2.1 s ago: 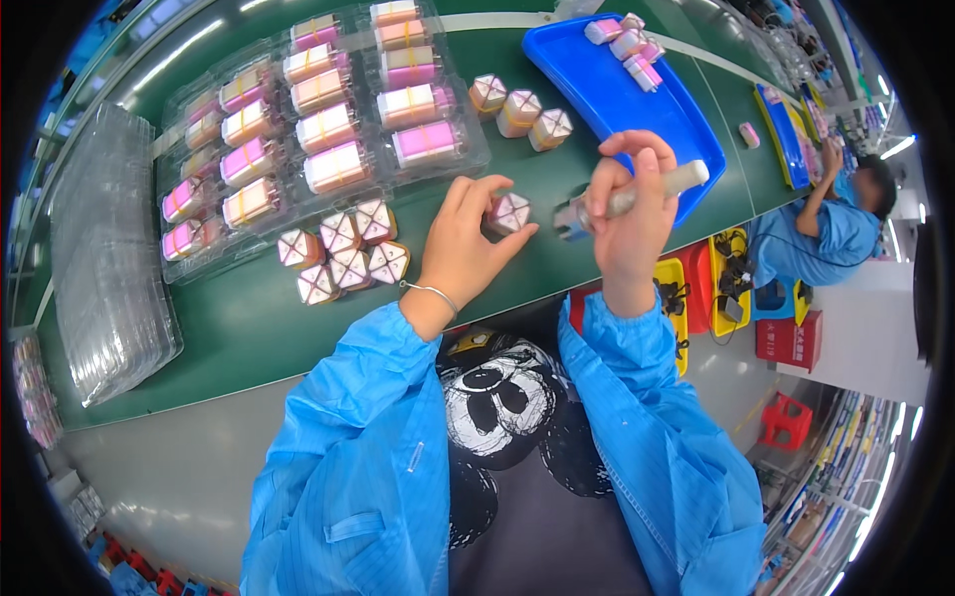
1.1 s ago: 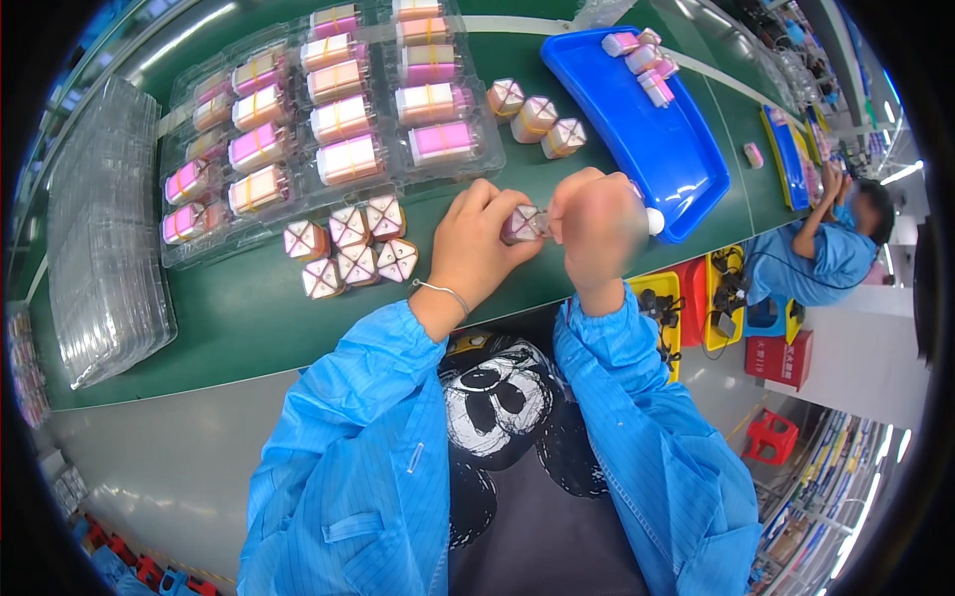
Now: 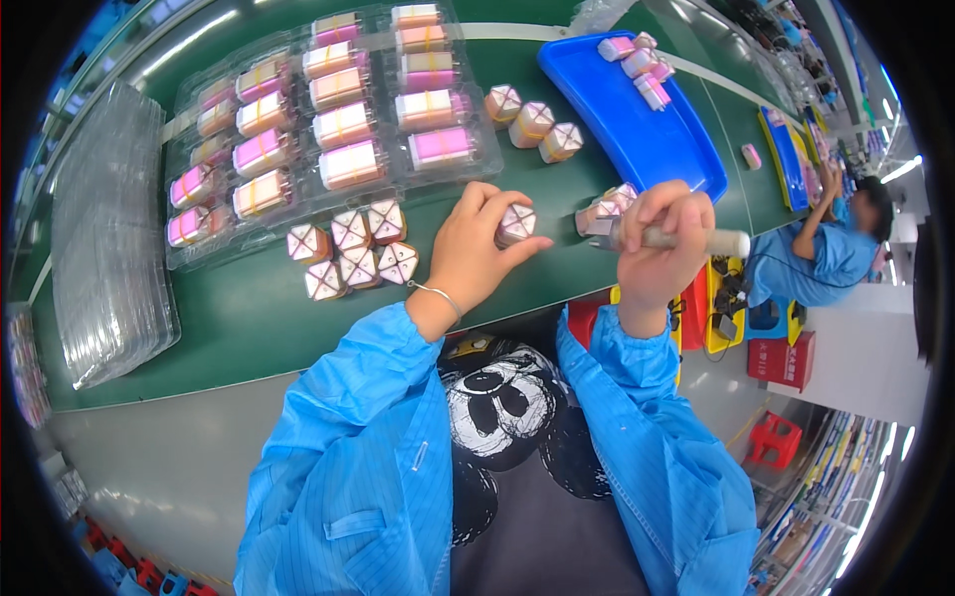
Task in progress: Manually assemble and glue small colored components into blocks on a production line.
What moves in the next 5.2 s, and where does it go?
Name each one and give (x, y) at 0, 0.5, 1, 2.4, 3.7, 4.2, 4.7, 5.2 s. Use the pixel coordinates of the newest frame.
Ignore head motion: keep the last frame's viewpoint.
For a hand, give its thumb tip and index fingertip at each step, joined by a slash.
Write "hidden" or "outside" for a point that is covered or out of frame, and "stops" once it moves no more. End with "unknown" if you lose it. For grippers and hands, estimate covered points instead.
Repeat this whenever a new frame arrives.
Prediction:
scraper tool with pale wrapped handle: (664, 238) (585, 243) (591, 232) (642, 230) (556, 252) (562, 245) (561, 247) (575, 234)
rubber-banded pink and white block: (515, 223) (501, 249) (542, 230) (518, 213) stops
rubber-banded pink and white block: (561, 143) (561, 143) (561, 143) (509, 245) (500, 265) (502, 263) (504, 266) (507, 258)
left hand: (537, 243)/(523, 208) (431, 185)/(530, 204) (515, 214)/(508, 193) (515, 264)/(510, 223) (511, 283)/(504, 239) (510, 283)/(503, 241) (517, 280)/(513, 241) (519, 280)/(512, 231)
right hand: (691, 205)/(669, 223) (555, 213)/(538, 215) (551, 253)/(556, 214) (669, 190)/(645, 163) (532, 227)/(525, 245) (539, 217)/(538, 242) (536, 221)/(537, 246) (566, 201)/(559, 229)

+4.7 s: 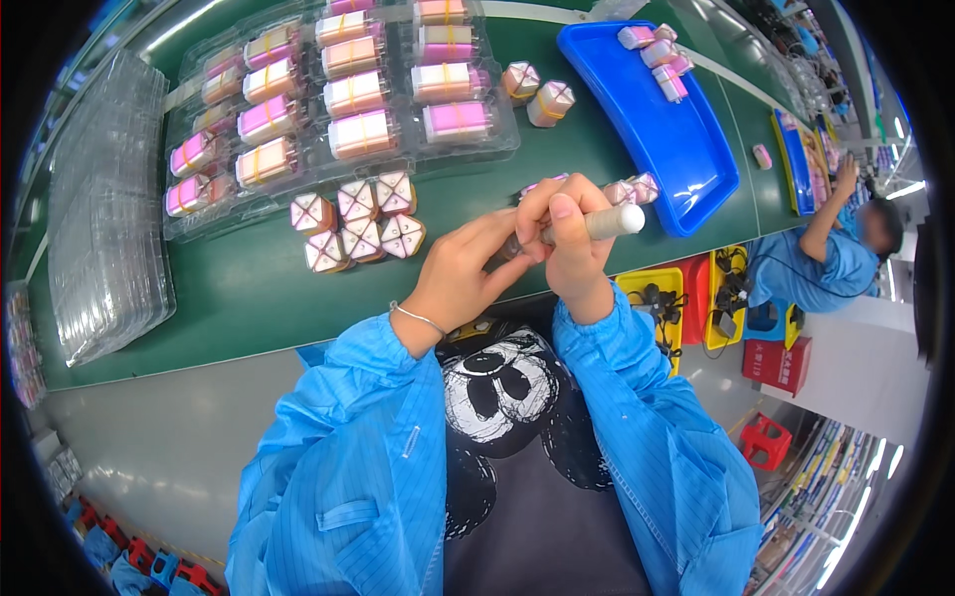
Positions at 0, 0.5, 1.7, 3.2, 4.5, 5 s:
scraper tool with pale wrapped handle: (579, 229) (593, 217) (566, 223) (678, 248) (578, 170) (556, 212)
rubber-banded pink and white block: (536, 189) (536, 189) (536, 189) (546, 208) (569, 211) (569, 211)
rubber-banded pink and white block: (515, 246) (518, 238) (501, 255) (615, 206) hidden hidden
rubber-banded pink and white block: (549, 104) (549, 104) (549, 104) (549, 104) (525, 203) (537, 186)
left hand: (527, 262)/(525, 221) (529, 261)/(524, 211) (420, 190)/(501, 191) (541, 227)/(542, 187) (524, 241)/(488, 176) (530, 228)/(525, 177)
right hand: (554, 200)/(554, 227) (587, 182)/(577, 210) (511, 224)/(502, 228) (630, 233)/(654, 202) (559, 185)/(559, 163) (554, 219)/(543, 185)

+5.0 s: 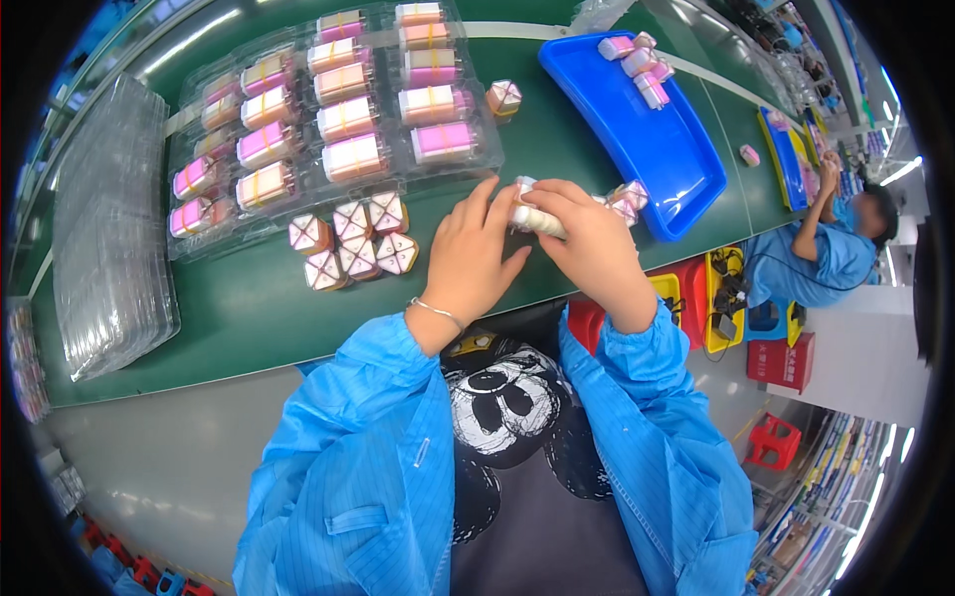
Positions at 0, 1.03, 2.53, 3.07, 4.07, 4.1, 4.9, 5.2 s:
scraper tool with pale wrapped handle: (543, 223) (585, 222) (562, 226) (640, 220) (624, 266) (625, 265) (654, 269) (657, 256)
rubber-banded pink and white block: (524, 200) (510, 244) (498, 253) (499, 262) (560, 252) (562, 252) (579, 240) (574, 239)
rubber-banded pink and white block: (503, 100) (503, 100) (503, 100) (503, 100) (503, 100) (503, 100) (565, 135) (507, 269)
left hand: (520, 241)/(513, 192) (509, 267)/(502, 225) (518, 264)/(515, 225) (493, 245)/(500, 204) (472, 214)/(486, 184) (485, 211)/(492, 181) (565, 149)/(565, 110) (513, 286)/(511, 245)
right hand: (542, 231)/(530, 199) (576, 187)/(548, 173) (524, 202)/(506, 214) (609, 194)/(592, 199) (586, 271)/(575, 245) (588, 270)/(577, 246) (615, 240)/(609, 226) (680, 227)/(660, 194)

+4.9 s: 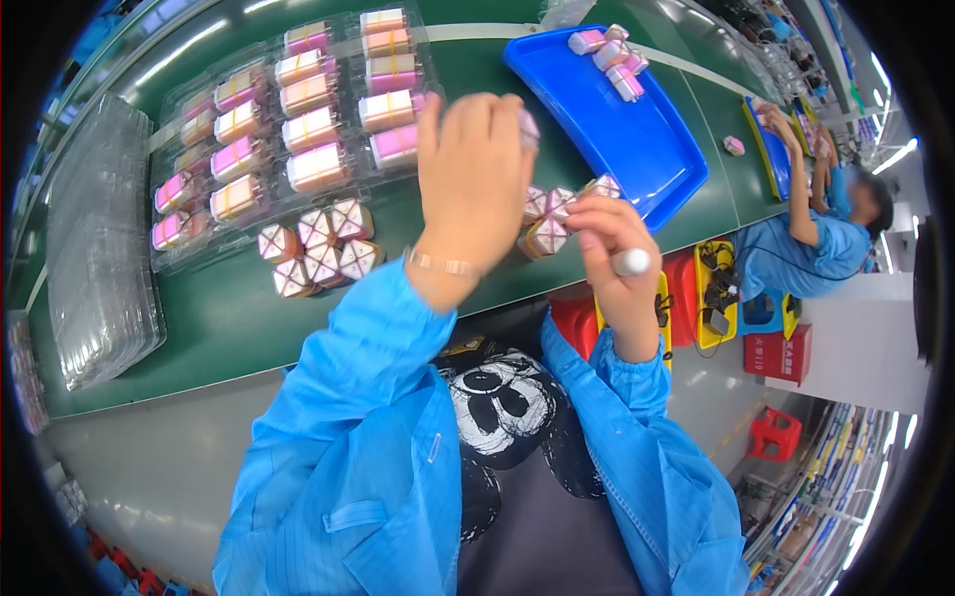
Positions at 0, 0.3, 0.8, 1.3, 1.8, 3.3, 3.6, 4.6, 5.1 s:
scraper tool with pale wrapped handle: (624, 265) (617, 251) (510, 251) (509, 251) (509, 252) (559, 233) (561, 239) (573, 267) (567, 257)
rubber-banded pink and white block: (522, 131) (468, 273) (464, 271) (460, 274) (457, 274) (472, 265) stops
left hand: (524, 147)/(520, 106) (479, 289)/(473, 247) (476, 292)/(467, 245) (479, 289)/(471, 245) (476, 288)/(472, 248) (432, 268)/(460, 254) (454, 290)/(449, 245) (453, 299)/(424, 244) (458, 303)/(427, 246)
right hand: (580, 237)/(573, 223) (641, 219)/(617, 184) (475, 237)/(446, 222) (470, 228)/(447, 233) (466, 230)/(449, 235) (500, 237)/(489, 224) (511, 246)/(488, 207) (517, 272)/(516, 266) (512, 271)/(502, 222)

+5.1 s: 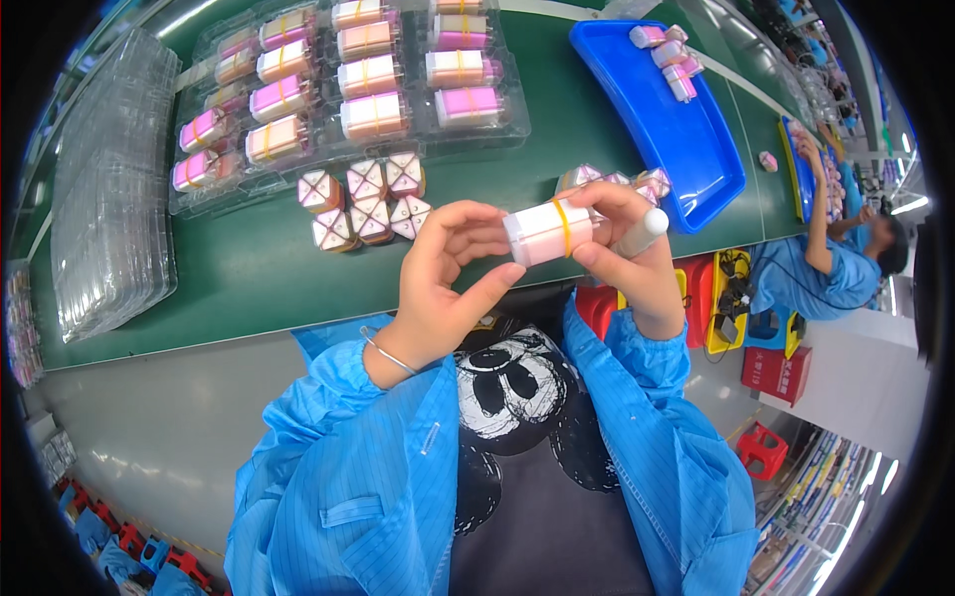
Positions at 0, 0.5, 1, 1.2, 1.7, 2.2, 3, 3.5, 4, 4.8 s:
scraper tool with pale wrapped handle: (631, 243) (627, 236) (617, 240) (618, 233) (565, 238) (620, 236) (600, 250) (660, 255) (639, 248) (620, 242)
rubber-banded pink and white block: (549, 232) (543, 236) (536, 232) (537, 230) (508, 229) (518, 239) (519, 240) (538, 191) stops
rubber-banded pink and white block: (410, 218) (410, 218) (410, 218) (410, 218) (410, 218) (410, 218) (410, 218) (410, 218) (410, 218) (495, 254)
left hand: (516, 273)/(492, 211) (510, 268)/(496, 218) (507, 271)/(496, 222) (509, 275)/(494, 224) (507, 257)/(497, 206) (531, 257)/(520, 220) (527, 259)/(521, 224) (558, 216)/(543, 166) (426, 242)/(396, 192) (492, 276)/(492, 231)
right hand: (574, 248)/(572, 198) (560, 248)/(555, 195) (561, 258)/(551, 179) (561, 254)/(548, 180) (527, 237)/(522, 175) (632, 196)/(611, 180) (567, 214)/(545, 214) (675, 223)/(649, 211) (635, 209)/(615, 206) (636, 199)/(607, 200)

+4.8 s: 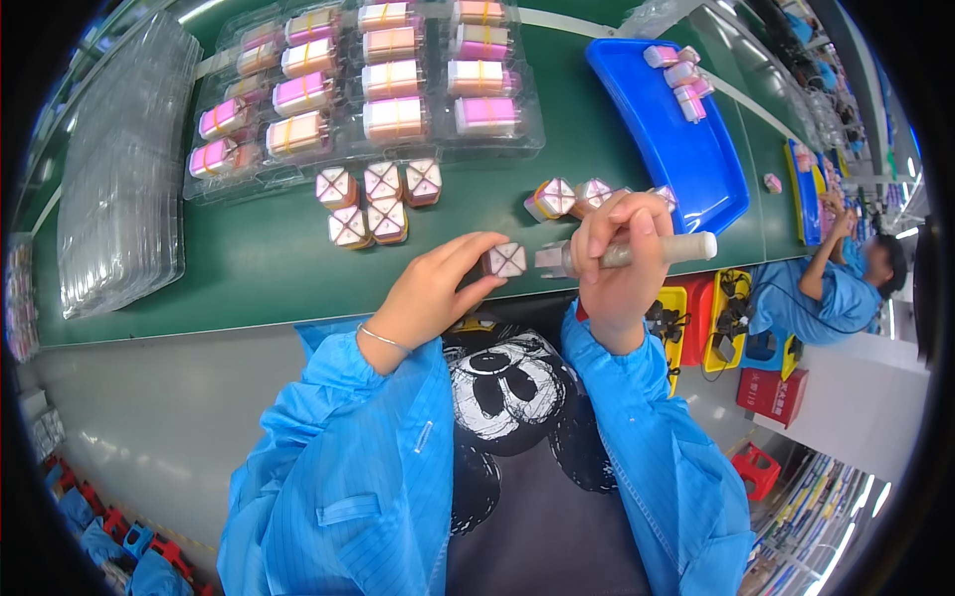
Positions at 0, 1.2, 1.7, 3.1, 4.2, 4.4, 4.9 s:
scraper tool with pale wrapped handle: (627, 253) (563, 251) (626, 237) (594, 258) (611, 220) (599, 225) (557, 229)
rubber-banded pink and white block: (504, 261) (491, 266) (509, 260) (558, 237) hidden hidden hidden
rubber-banded pink and white block: (348, 226) (348, 226) (348, 226) (351, 230) (497, 227) (503, 238) (492, 246)
rubber-banded pink and white block: (386, 221) (386, 221) (386, 221) (386, 221) (401, 224) stops
left hand: (500, 282)/(502, 238) (508, 281)/(505, 242) (512, 286)/(514, 236) (383, 248)/(362, 215) (503, 255)/(504, 207) (509, 262)/(510, 217) (509, 263)/(504, 221)
right hand: (644, 212)/(616, 212) (518, 224)/(504, 233) (631, 198)/(604, 206) (581, 263)/(561, 240) (622, 178)/(598, 148) (611, 183)/(584, 158) (516, 213)/(491, 191)

